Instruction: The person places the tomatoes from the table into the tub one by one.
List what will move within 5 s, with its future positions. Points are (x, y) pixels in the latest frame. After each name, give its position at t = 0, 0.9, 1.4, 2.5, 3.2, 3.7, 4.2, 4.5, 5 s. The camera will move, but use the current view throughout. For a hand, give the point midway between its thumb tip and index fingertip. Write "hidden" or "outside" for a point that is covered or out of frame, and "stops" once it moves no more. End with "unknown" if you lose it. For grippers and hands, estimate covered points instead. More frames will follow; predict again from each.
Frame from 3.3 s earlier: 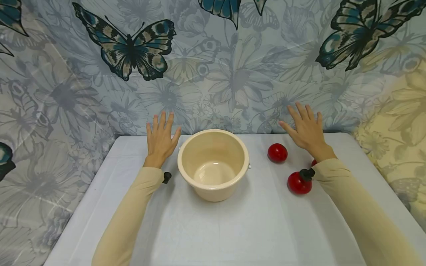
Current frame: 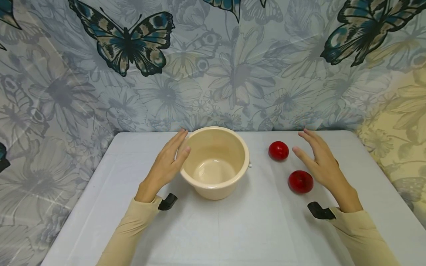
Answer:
red tomato: (301, 182) (301, 182) (301, 182) (301, 182) (300, 180) (297, 175) (289, 167) (285, 164) (278, 156)
left hand: (193, 139) (196, 143) (197, 145) stops
right hand: (304, 141) (304, 156) (305, 160) (303, 175) (298, 180) (295, 175) (288, 167) (284, 163) (277, 155)

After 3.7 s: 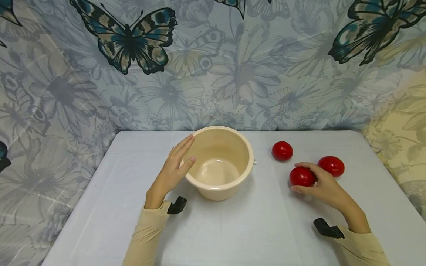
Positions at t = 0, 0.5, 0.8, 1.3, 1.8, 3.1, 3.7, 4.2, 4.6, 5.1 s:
red tomato: (302, 177) (293, 169) (290, 166) (283, 157) (274, 146) (244, 138) (226, 145) (215, 153) (209, 157) (206, 161)
right hand: (300, 177) (292, 169) (288, 165) (282, 157) (275, 146) (244, 140) (225, 150) (215, 155) (210, 160) (209, 164)

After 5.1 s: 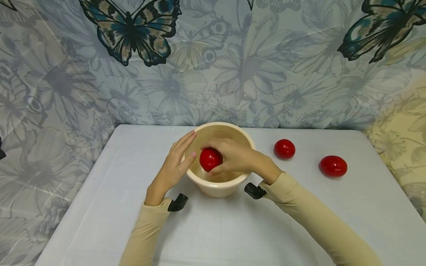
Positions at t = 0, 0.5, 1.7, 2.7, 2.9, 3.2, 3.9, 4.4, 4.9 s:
right hand: (211, 161) (212, 168) (210, 167) (222, 147) (228, 144) (238, 140) (255, 135) (266, 135) (271, 138)

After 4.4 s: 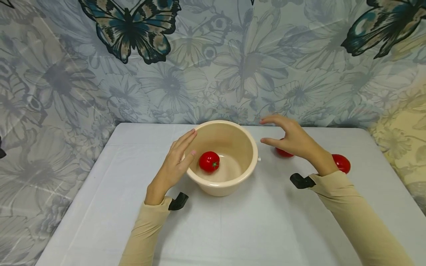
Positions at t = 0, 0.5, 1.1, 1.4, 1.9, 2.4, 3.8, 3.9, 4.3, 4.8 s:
red tomato: (284, 152) (284, 152) (284, 152) (284, 152) (284, 149) (282, 148) (280, 143) (280, 143) (277, 143) (274, 143)
right hand: (268, 133) (273, 136) (280, 141) (283, 143) (284, 147) (283, 147) (282, 141) (282, 140) (279, 139) (274, 137)

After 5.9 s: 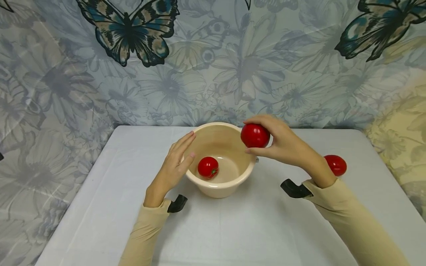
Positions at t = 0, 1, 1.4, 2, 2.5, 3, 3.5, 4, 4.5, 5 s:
red tomato: (255, 136) (229, 145) (225, 148) (222, 150) (220, 152) (221, 155) (220, 158) (225, 161) stops
right hand: (252, 138) (226, 148) (223, 150) (221, 153) (221, 155) (223, 159) (223, 155) (221, 154) (219, 152) (219, 150)

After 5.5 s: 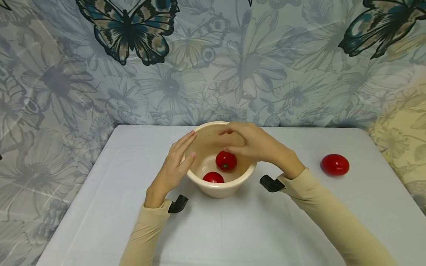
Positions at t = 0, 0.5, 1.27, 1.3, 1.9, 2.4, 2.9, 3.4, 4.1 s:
right hand: (228, 143) (241, 139) (262, 140) (264, 140) (279, 141) (291, 142) (301, 145) (315, 150) (324, 160)

